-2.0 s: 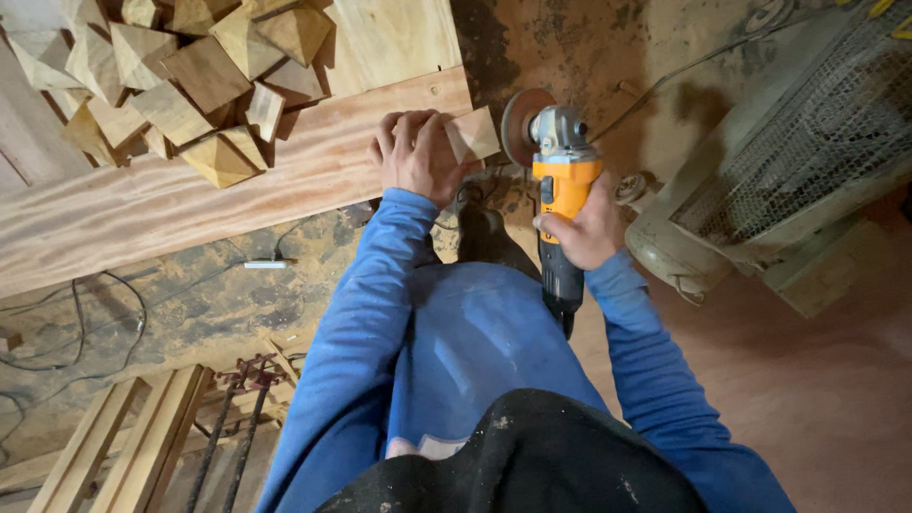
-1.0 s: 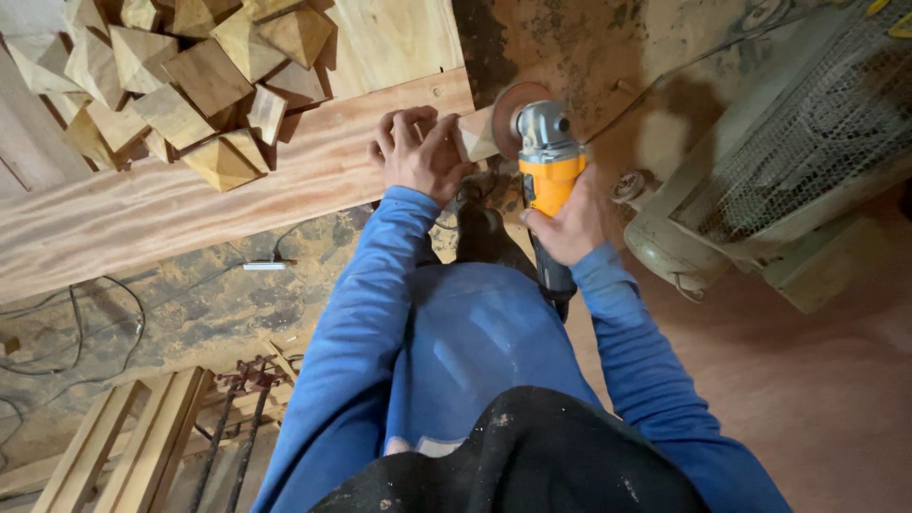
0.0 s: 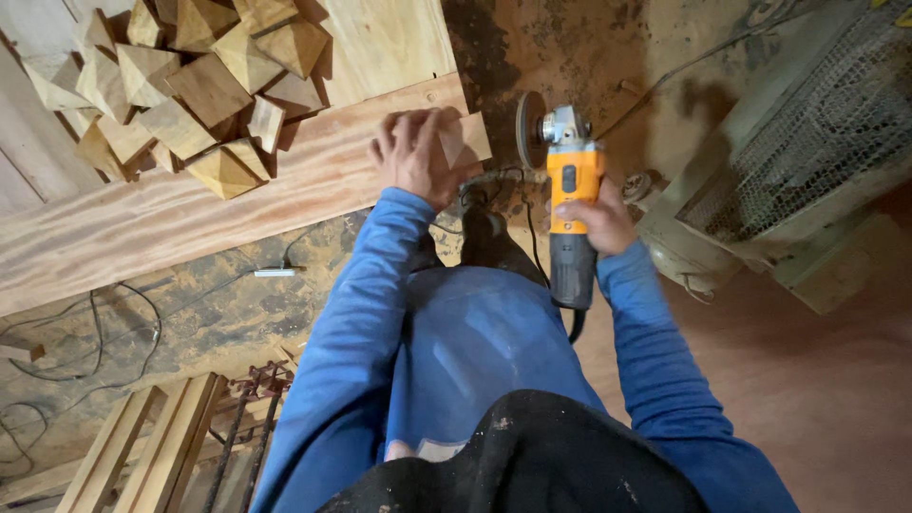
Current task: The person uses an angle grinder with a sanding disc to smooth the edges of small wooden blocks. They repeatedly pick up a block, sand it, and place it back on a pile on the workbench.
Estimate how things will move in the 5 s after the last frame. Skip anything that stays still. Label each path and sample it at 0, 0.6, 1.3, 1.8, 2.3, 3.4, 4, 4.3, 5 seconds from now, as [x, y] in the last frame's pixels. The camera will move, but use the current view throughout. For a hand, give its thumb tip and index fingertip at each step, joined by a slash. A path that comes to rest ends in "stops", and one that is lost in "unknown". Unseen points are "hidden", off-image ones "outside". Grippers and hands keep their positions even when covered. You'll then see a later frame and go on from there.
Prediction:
orange and black angle grinder: [570, 200] [559, 214] [556, 200] [552, 192] [552, 218] [556, 219] [550, 205] [548, 193] [556, 231]
left hand: [476, 175]/[441, 112] [471, 167]/[456, 125] [469, 172]/[459, 126] [473, 179]/[458, 130] [471, 173]/[458, 130] [467, 171]/[454, 135] [452, 176]/[454, 142] [460, 176]/[455, 143] [451, 167]/[457, 137]
right hand: [564, 208]/[560, 177] [566, 208]/[537, 208] [560, 191]/[536, 194] [558, 186]/[532, 192] [557, 214]/[532, 214] [560, 215]/[534, 208] [553, 200]/[528, 201] [551, 188]/[527, 187] [561, 234]/[537, 223]

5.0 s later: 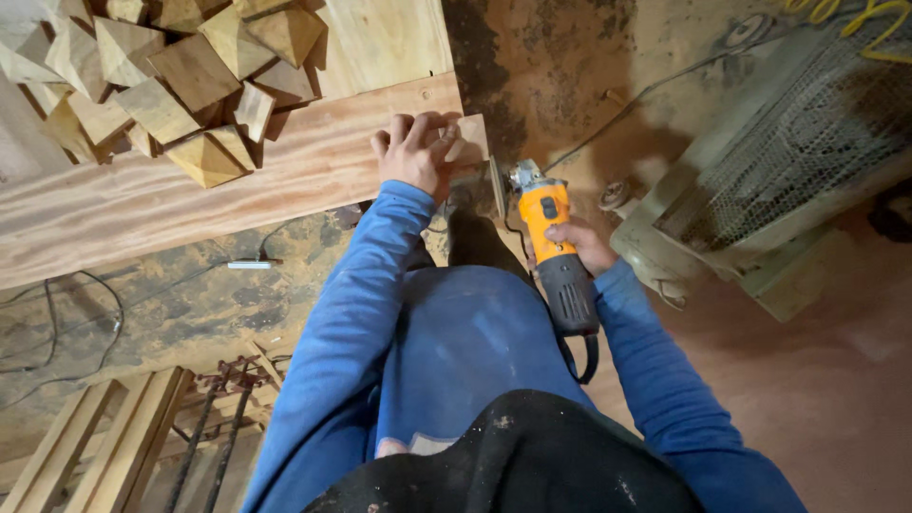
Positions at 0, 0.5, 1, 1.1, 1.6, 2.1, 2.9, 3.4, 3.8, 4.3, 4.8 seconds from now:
orange and black angle grinder: [549, 232] [559, 233] [550, 225] [549, 222] [548, 198] [551, 220] [560, 230] [548, 222] [553, 191] [605, 209] [595, 206]
pale brown wooden pyramid block: [465, 140] [455, 144] [462, 147] [462, 147] [466, 150] [463, 149] [464, 152] [466, 154] [469, 159] [399, 110] hidden
left hand: [450, 161]/[458, 130] [468, 179]/[425, 132] [460, 175]/[456, 129] [459, 179]/[456, 131] [460, 174]/[457, 138] [458, 176]/[456, 133] [454, 183]/[454, 134] [458, 182]/[458, 137] [456, 187]/[458, 143] [380, 116]/[378, 96] outside
right hand: [554, 236]/[529, 224] [563, 234]/[538, 224] [558, 227]/[530, 220] [555, 225]/[529, 217] [550, 195]/[526, 189] [554, 220]/[529, 217] [562, 230]/[537, 222] [551, 220]/[525, 217] [559, 188]/[537, 184] [617, 206]/[584, 198] [607, 202]/[575, 187]

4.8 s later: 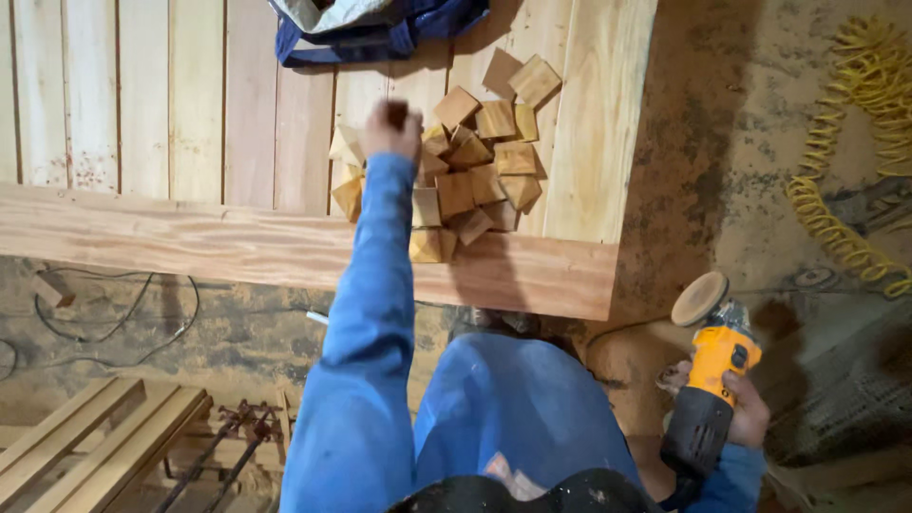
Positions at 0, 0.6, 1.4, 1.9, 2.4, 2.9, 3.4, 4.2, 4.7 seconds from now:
orange and black angle grinder: [717, 373] [740, 376] [744, 379] [685, 363] [651, 352] [638, 347] [643, 348] [641, 352] [657, 357]
yellowish wooden pyramid block: [425, 207] [401, 184] [564, 265] [586, 286] [596, 288] [596, 289] [594, 286] [599, 289] [582, 281]
left hand: [419, 104]/[405, 98] [419, 220]/[400, 167] [569, 303]/[564, 275] [568, 299]/[577, 270] [577, 310]/[587, 275] [580, 308]/[589, 272] [581, 308]/[587, 272] [582, 310]/[588, 274] [584, 305]/[553, 275]
right hand: [733, 374]/[697, 352] [758, 399]/[732, 361] [735, 395]/[732, 352] [671, 375]/[678, 346] [629, 359]/[657, 333] [618, 355]/[652, 330] [622, 355]/[658, 333] [619, 358]/[651, 336] [639, 358]/[668, 345]

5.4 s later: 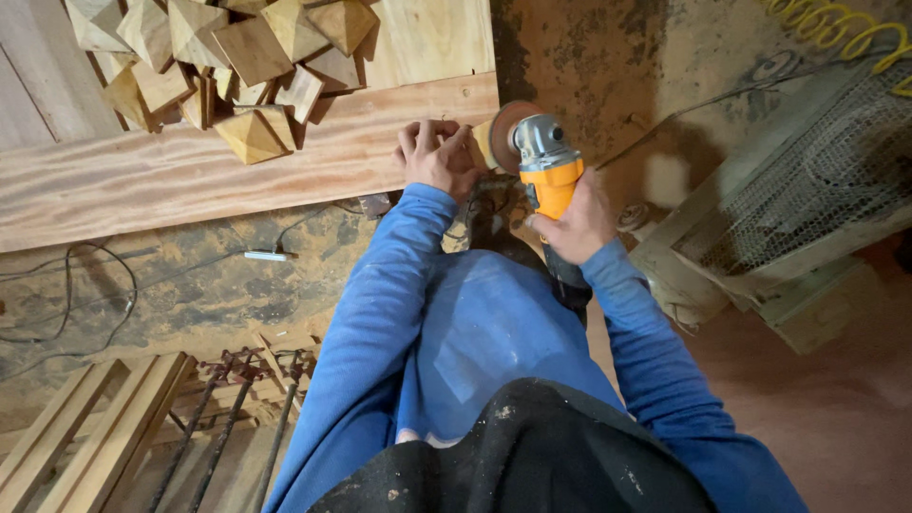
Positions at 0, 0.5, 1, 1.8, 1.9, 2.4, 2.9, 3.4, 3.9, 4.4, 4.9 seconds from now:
orange and black angle grinder: [553, 197] [561, 199] [608, 201] [602, 216] [593, 213] [554, 205] [566, 203] [569, 204] [557, 205] [576, 206] [550, 201]
yellowish wooden pyramid block: [486, 145] [488, 146] [525, 162] [489, 154] [483, 154] [481, 157] [486, 157] [487, 155] [487, 153] [469, 143] [480, 153]
left hand: [480, 176]/[470, 131] [481, 177]/[469, 132] [506, 184]/[500, 139] [487, 192]/[466, 141] [482, 187]/[459, 131] [461, 179]/[465, 140] [470, 185]/[469, 141] [473, 188]/[468, 140] [476, 187]/[465, 140] [480, 181]/[430, 142] [474, 186]/[460, 136]
right hand: [534, 218]/[565, 176] [542, 218]/[581, 179] [566, 189]/[594, 175] [577, 223]/[592, 193] [568, 223]/[587, 192] [533, 223]/[570, 186] [545, 219]/[583, 182] [547, 217]/[588, 186] [535, 221]/[575, 185] [552, 219]/[589, 187] [530, 220]/[565, 187]

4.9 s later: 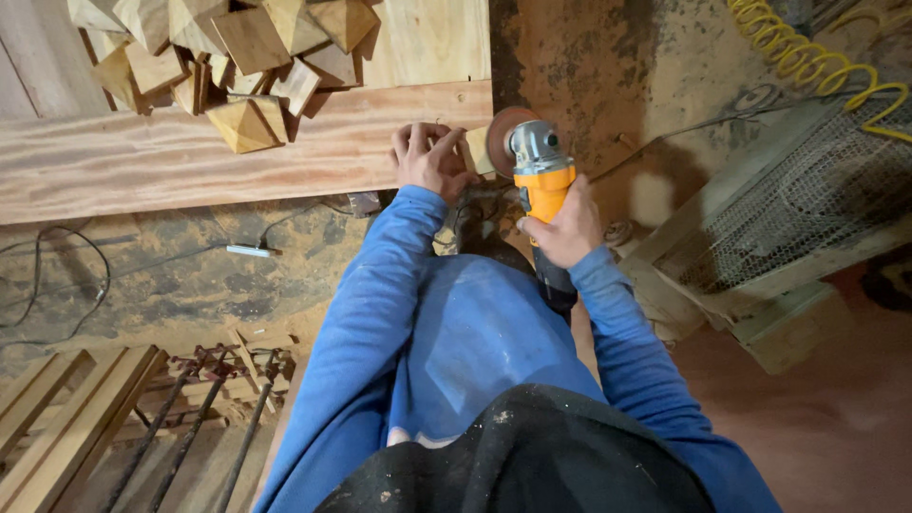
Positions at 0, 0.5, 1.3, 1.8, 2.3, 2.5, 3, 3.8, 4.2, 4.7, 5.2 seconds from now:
orange and black angle grinder: [546, 202] [561, 205] [540, 207] [568, 213] [566, 209] [567, 227] [559, 204] [560, 244] [557, 213] [580, 202] [559, 231]
left hand: [472, 182]/[462, 131] [475, 182]/[464, 135] [476, 183]/[464, 133] [478, 184]/[465, 132] [479, 177]/[467, 136] [481, 176]/[475, 138] [482, 174]/[483, 142] [481, 166]/[485, 139] [484, 172]/[486, 143] [473, 191]/[468, 126] [471, 178]/[472, 143]
right hand: [526, 220]/[562, 189] [538, 217]/[577, 189] [522, 225]/[562, 188] [547, 223]/[584, 197] [559, 216]/[555, 195] [568, 224]/[549, 209] [561, 202]/[542, 196] [560, 242]/[543, 235] [555, 208]/[537, 204] [581, 200]/[563, 187] [562, 228]/[541, 224]

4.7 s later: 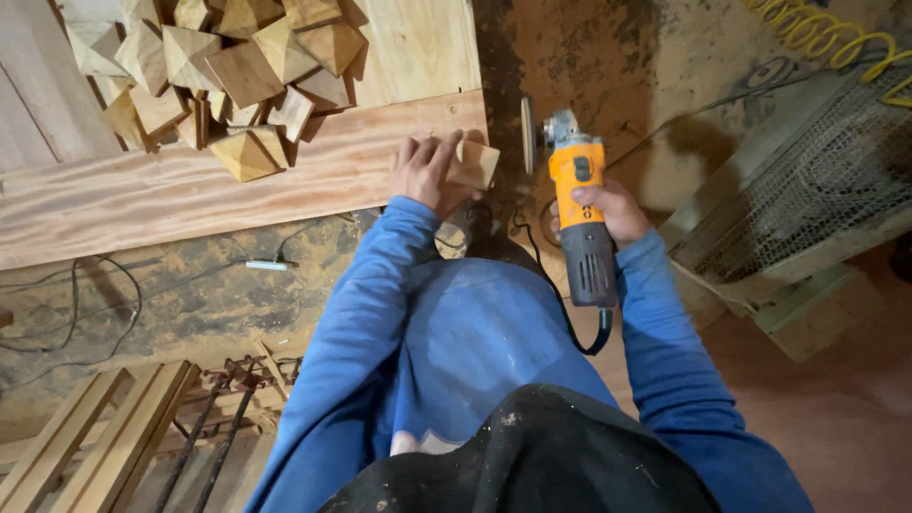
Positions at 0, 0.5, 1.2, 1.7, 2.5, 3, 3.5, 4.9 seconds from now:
orange and black angle grinder: [579, 197] [562, 227] [559, 204] [562, 243] [563, 225] [557, 215] [573, 191] [552, 187]
left hand: [471, 195]/[459, 132] [469, 182]/[466, 147] [468, 182]/[468, 146] [472, 182]/[457, 150] [476, 180]/[474, 143] [473, 182]/[473, 147] [474, 172]/[440, 138] [468, 184]/[474, 137]
right hand: [579, 195]/[561, 182] [564, 223]/[545, 221] [557, 199]/[538, 196] [561, 237]/[542, 231] [565, 222]/[545, 218] [556, 211]/[537, 211] [575, 187]/[555, 179] [552, 186]/[536, 181]

